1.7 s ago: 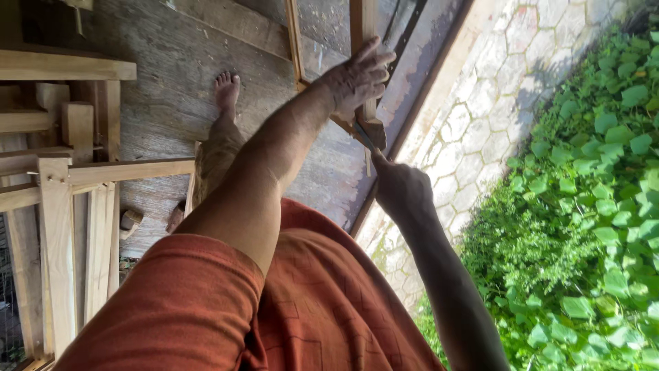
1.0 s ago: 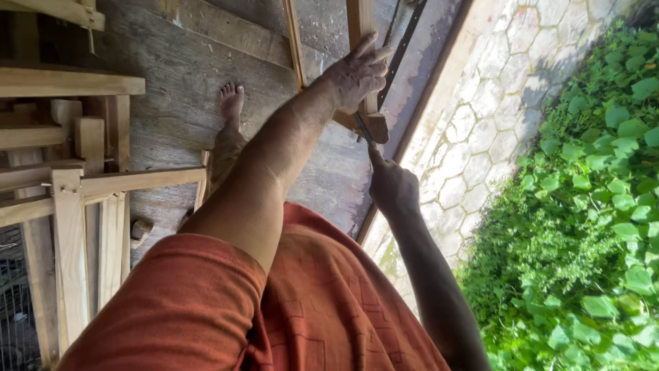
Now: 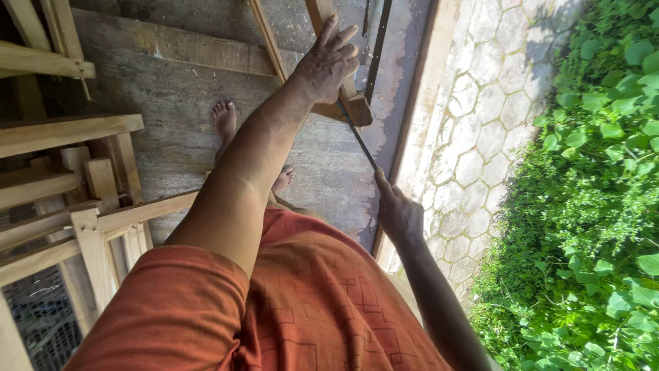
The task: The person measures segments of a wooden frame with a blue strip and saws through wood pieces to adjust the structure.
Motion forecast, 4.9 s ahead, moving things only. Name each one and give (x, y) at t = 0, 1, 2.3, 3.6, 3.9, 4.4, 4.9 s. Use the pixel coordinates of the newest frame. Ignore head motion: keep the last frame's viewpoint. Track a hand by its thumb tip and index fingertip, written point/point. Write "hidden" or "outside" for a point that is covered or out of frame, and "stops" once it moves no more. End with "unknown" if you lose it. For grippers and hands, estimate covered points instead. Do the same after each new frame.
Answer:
wooden frame: (314, 52) outside outside outside outside outside outside
blue hacksaw blade: (358, 136) (395, 155) (362, 79) (353, 80) (407, 60) (330, 106) (325, 103)
left hand: (332, 77)/(349, 62) (333, 84)/(335, 24) (363, 70)/(377, 57) (379, 60)/(388, 48) (365, 67)/(373, 52) (367, 69)/(380, 54) (380, 57)/(393, 47)
right hand: (384, 189)/(379, 166) (378, 200)/(384, 189) (298, 106)/(306, 106) (292, 108)/(302, 106) (351, 86)/(357, 82) (283, 129)/(284, 134) (285, 118)/(286, 122)

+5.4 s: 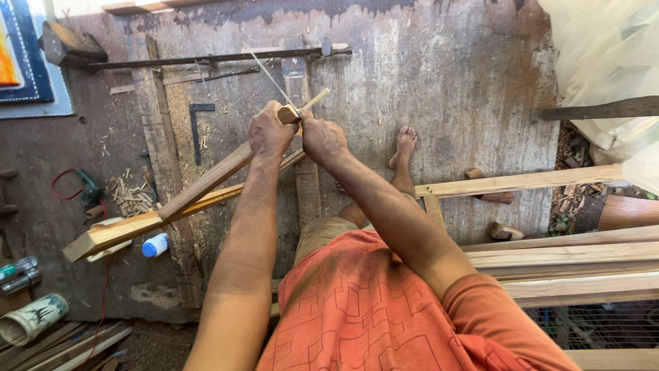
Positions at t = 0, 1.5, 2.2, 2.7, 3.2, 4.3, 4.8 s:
wooden frame: (211, 180) (212, 188) (207, 243) (230, 246) (248, 236) (270, 262) (244, 279)
blue hacksaw blade: (276, 85) (361, 86) (346, 107) (404, 105) (357, 100) (284, 231) (233, 282)
left hand: (294, 117)/(282, 116) (304, 123)/(295, 118) (291, 168)/(273, 162) (252, 210)/(232, 249) (258, 211)/(243, 245) (196, 309)/(215, 300) (205, 314)/(218, 315)
right hand: (312, 127)/(312, 123) (372, 138)/(377, 134) (372, 130)/(378, 124) (421, 123)/(437, 122) (376, 113)/(390, 111) (294, 226)/(286, 221) (256, 268)/(253, 266)

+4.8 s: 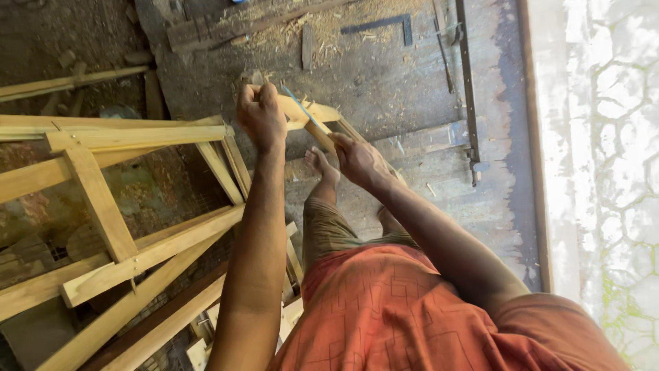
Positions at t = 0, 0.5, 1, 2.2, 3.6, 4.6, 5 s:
wooden frame: (321, 134) (324, 134) (324, 138) (328, 136) (318, 156) (314, 147) (314, 141)
blue hacksaw blade: (307, 112) (306, 110) (307, 112) (300, 107) (326, 137) (312, 128) (308, 121)
left hand: (266, 90)/(266, 104) (269, 95)/(271, 106) (275, 97)/(279, 98) (271, 92)/(276, 97) (274, 75)/(280, 77) (264, 79)/(273, 87) (262, 83)/(272, 91)
right hand: (336, 144)/(331, 134) (336, 143)/(330, 133) (336, 147)/(333, 137) (339, 155)/(323, 128) (351, 166)/(334, 137) stops

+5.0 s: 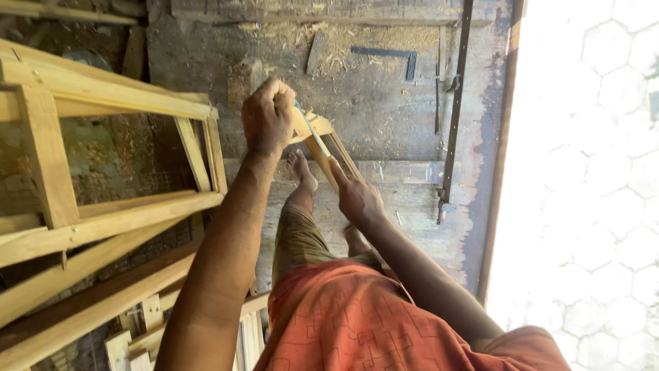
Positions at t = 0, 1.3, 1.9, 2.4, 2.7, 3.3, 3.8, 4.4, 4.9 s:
blue hacksaw blade: (313, 132) (307, 125) (316, 131) (318, 131) (311, 120) (314, 129) (310, 119) (323, 127) (324, 129)
left hand: (280, 88)/(288, 97) (281, 85)/(293, 94) (281, 88)/(292, 95) (282, 90)/(292, 96) (281, 91)/(291, 98) (277, 92)/(288, 98) (262, 100)/(261, 86) (330, 243)/(334, 232) (481, 212)/(483, 194)
right hand: (345, 185)/(330, 153) (333, 157)/(319, 130) (346, 181)/(333, 148) (351, 186)/(337, 152) (338, 162)/(324, 131) (348, 182)/(333, 149) (340, 166)/(333, 133) (348, 163)/(338, 130) (350, 161)/(338, 130)

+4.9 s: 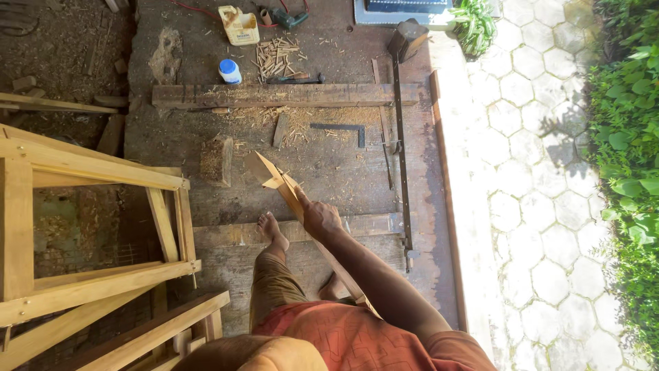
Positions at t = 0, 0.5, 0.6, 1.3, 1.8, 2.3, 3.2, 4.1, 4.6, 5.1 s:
wooden frame: (292, 201) (292, 201) (292, 201) (287, 198) (291, 203) (289, 205) (293, 200) (303, 211) (319, 215) (323, 190)
blue hacksaw blade: (286, 183) (285, 184) (283, 182) (281, 181) (280, 186) (283, 194) (285, 190) (296, 206) (371, 189) (321, 209)
left hand: (414, 235)/(414, 222) (418, 206)/(413, 188) (423, 210)/(418, 190) (266, 131)/(257, 149) (249, 149)/(257, 144) (250, 152)/(258, 149) (252, 147)/(261, 144) (254, 143)/(262, 141) (270, 126)/(276, 124) (318, 117)/(313, 115)
right hand: (308, 213)/(299, 186) (314, 218)/(300, 191) (314, 218)/(300, 191) (305, 221)/(296, 194) (308, 237)/(297, 206) (311, 247)/(300, 214) (314, 243)/(302, 211) (309, 243)/(309, 223) (385, 226)/(385, 220) (345, 252)/(339, 228)

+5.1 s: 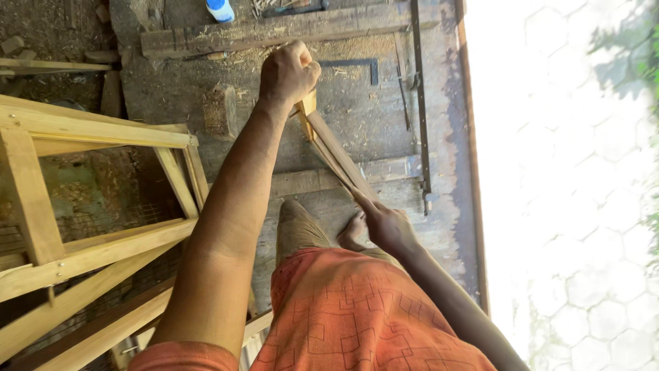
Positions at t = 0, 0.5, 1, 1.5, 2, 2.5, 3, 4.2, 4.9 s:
wooden frame: (332, 149) (308, 146) (365, 163) (364, 196) (365, 210) (379, 166) (317, 141) (323, 85) (327, 74)
blue hacksaw blade: (334, 170) (306, 119) (504, 179) (516, 217) (508, 229) (449, 282) (447, 256) (329, 130) (328, 104)
left hand: (312, 65)/(306, 64) (330, 71)/(313, 74) (356, 89)/(352, 67) (385, 232)/(408, 219) (381, 266)/(409, 245) (368, 184)/(374, 159) (327, 101)/(308, 69) (321, 96)/(324, 83) (317, 79)/(316, 70)
right hand: (367, 213)/(356, 188) (318, 155)/(307, 125) (477, 245)/(472, 229) (484, 273)/(484, 259) (480, 282)/(480, 267) (434, 321)/(433, 308) (434, 299)/(432, 286) (333, 190)/(338, 159) (340, 167)/(336, 135)

